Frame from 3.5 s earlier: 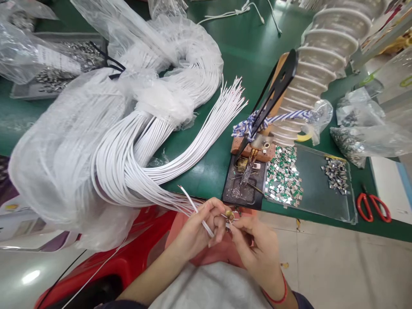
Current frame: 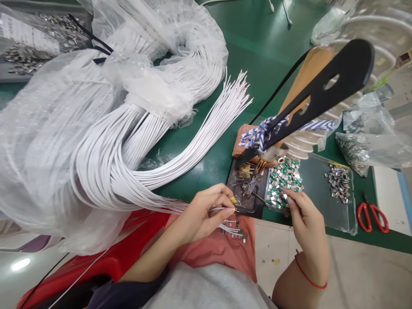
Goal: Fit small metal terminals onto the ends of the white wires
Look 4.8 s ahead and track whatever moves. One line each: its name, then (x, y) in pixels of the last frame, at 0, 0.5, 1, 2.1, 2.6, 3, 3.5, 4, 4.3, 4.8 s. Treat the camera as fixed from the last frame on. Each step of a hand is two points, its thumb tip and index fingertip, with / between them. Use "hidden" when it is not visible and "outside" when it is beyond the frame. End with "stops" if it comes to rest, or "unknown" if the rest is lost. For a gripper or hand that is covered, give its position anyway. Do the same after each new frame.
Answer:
white wire: (218, 208) (224, 221) (223, 217) (221, 217) (222, 215) (223, 212) (223, 212) (223, 212) (222, 213) (222, 209)
small metal terminal with green board: hidden (260, 215) (242, 215) (239, 214) (241, 215) (242, 213) (242, 213) (242, 212) stops
left hand: (235, 209)/(234, 217) (238, 219)/(243, 225) (234, 213)/(238, 223) (230, 214)/(233, 226) (233, 212)/(233, 225) (235, 209)/(231, 222) (235, 209)/(233, 222) (235, 209)/(233, 223) (232, 211)/(233, 224) (232, 206)/(231, 219)
right hand: (288, 198)/(280, 195) (263, 214)/(266, 215) (244, 218)/(241, 217) (242, 219)/(235, 217) (253, 213)/(246, 217) (263, 214)/(260, 227) (251, 214)/(249, 212) (244, 214)/(240, 211) (243, 214)/(239, 210) (251, 209)/(251, 213)

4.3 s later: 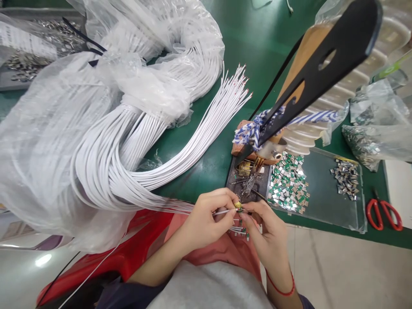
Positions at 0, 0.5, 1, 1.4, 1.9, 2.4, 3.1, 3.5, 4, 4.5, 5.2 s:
white wire: (222, 212) (222, 208) (223, 205) (223, 206) (222, 206) (222, 207) (221, 223) (226, 231) (228, 233) (221, 225) (221, 217)
small metal terminal with green board: (242, 211) (241, 209) (243, 205) (243, 205) (242, 204) (243, 205) (239, 215) (241, 225) (244, 231) (241, 227) (239, 214)
left hand: (233, 210)/(233, 223) (232, 205)/(231, 218) (234, 202)/(233, 215) (235, 203)/(234, 216) (235, 202)/(232, 216) (235, 202)/(232, 216) (234, 217)/(233, 232) (238, 228)/(229, 250) (242, 234)/(231, 256) (238, 227)/(240, 236) (235, 216)/(236, 227)
right hand: (244, 213)/(239, 209) (252, 208)/(252, 212) (248, 206)/(250, 212) (247, 206)/(250, 212) (245, 204)/(249, 212) (250, 205)/(251, 213) (244, 217)/(239, 219) (244, 224)/(238, 220) (242, 231)/(235, 225) (242, 230)/(238, 221) (256, 212)/(254, 207)

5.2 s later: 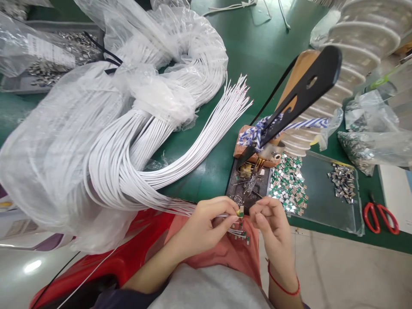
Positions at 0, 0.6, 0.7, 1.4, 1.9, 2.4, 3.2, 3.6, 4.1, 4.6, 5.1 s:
white wire: (223, 216) (221, 202) (222, 201) (220, 201) (218, 209) (217, 236) hidden hidden hidden hidden hidden
white wire: hidden hidden hidden hidden hidden hidden (211, 229) (220, 236) (226, 230) (224, 209) (224, 212)
small metal terminal with green board: (241, 214) (241, 198) (241, 198) (241, 198) (234, 204) (236, 237) hidden hidden hidden hidden hidden
left hand: (236, 215)/(238, 226) (237, 199)/(235, 208) (238, 198)/(236, 208) (239, 199)/(234, 207) (233, 205)/(230, 215) (235, 240)/(234, 247) (216, 211)/(217, 226) (222, 245)/(234, 235) (233, 231)/(224, 252) (237, 209)/(240, 214) (239, 214)/(242, 221)
right hand: (256, 211)/(255, 207) (248, 204)/(247, 211) (248, 204)/(248, 210) (247, 204)/(246, 210) (247, 214)/(245, 220) (239, 235)/(233, 238) (226, 250)/(220, 249) (217, 240)/(207, 249) (237, 231)/(236, 238) (260, 212)/(258, 220) (282, 192)/(281, 198)

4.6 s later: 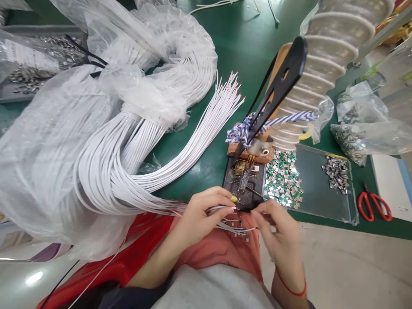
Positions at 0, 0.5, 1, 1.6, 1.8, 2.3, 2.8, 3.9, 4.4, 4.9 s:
small metal terminal with green board: hidden hidden (245, 209) (238, 206) stops
left hand: (233, 207)/(236, 211) (235, 211)/(238, 218) (237, 212)/(237, 220) (231, 204)/(232, 215) (232, 205)/(233, 215) (231, 201)/(231, 212) (232, 198)/(233, 208) (232, 197)/(232, 208) (234, 203)/(232, 213) (237, 203)/(236, 211)
right hand: (256, 209)/(254, 216) (277, 188)/(276, 193) (246, 209)/(245, 214) (241, 210)/(234, 206) (241, 211)/(234, 207) (248, 204)/(246, 210) (245, 200)/(245, 207) (247, 198)/(246, 205) (242, 205)/(241, 216) (243, 202)/(237, 204)

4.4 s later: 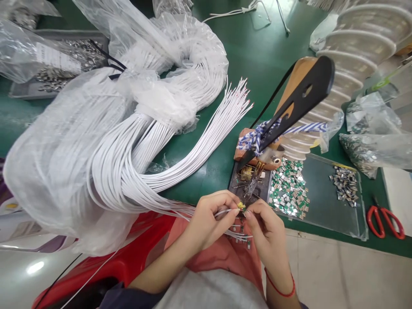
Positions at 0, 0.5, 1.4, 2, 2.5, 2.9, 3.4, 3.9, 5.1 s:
white wire: (225, 212) (226, 211) (227, 213) (222, 207) (222, 207) (220, 209) (223, 208) (217, 210) (223, 235)
small metal terminal with green board: (243, 212) (244, 210) (243, 208) (241, 203) (242, 202) (239, 200) (242, 201) (234, 203) (238, 245)
left hand: (239, 208)/(237, 218) (242, 209)/(240, 216) (240, 209)/(242, 220) (238, 203)/(237, 215) (238, 202)/(238, 213) (236, 203)/(235, 216) (238, 202)/(238, 214) (232, 203)/(229, 216) (233, 250)/(235, 257)
right hand: (247, 210)/(246, 222) (248, 208)/(242, 209) (246, 213)/(243, 207) (251, 207)/(250, 212) (248, 207)/(246, 211) (251, 210)/(251, 213) (247, 208)/(248, 213) (259, 209)/(259, 215) (242, 245)/(239, 254)

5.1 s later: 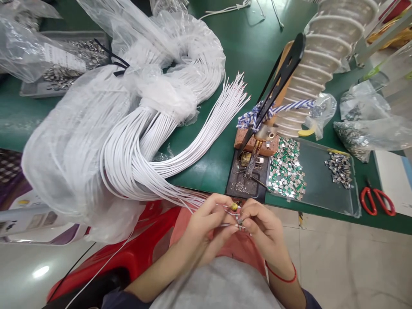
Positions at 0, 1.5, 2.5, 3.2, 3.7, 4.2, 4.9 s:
white wire: (225, 212) (226, 192) (225, 191) hidden hidden hidden hidden
small metal terminal with green board: (239, 220) (243, 183) (241, 182) hidden hidden hidden hidden
bunch of white wires with terminals: (187, 200) (187, 200) (187, 200) (199, 204) hidden hidden hidden
left hand: (235, 224)/(237, 231) (239, 185)/(238, 196) (237, 185)/(237, 197) (235, 244)/(251, 217) unknown
right hand: (243, 218)/(241, 228) (248, 189)/(248, 192) (247, 188)/(247, 192) (311, 196)/(313, 199) unknown

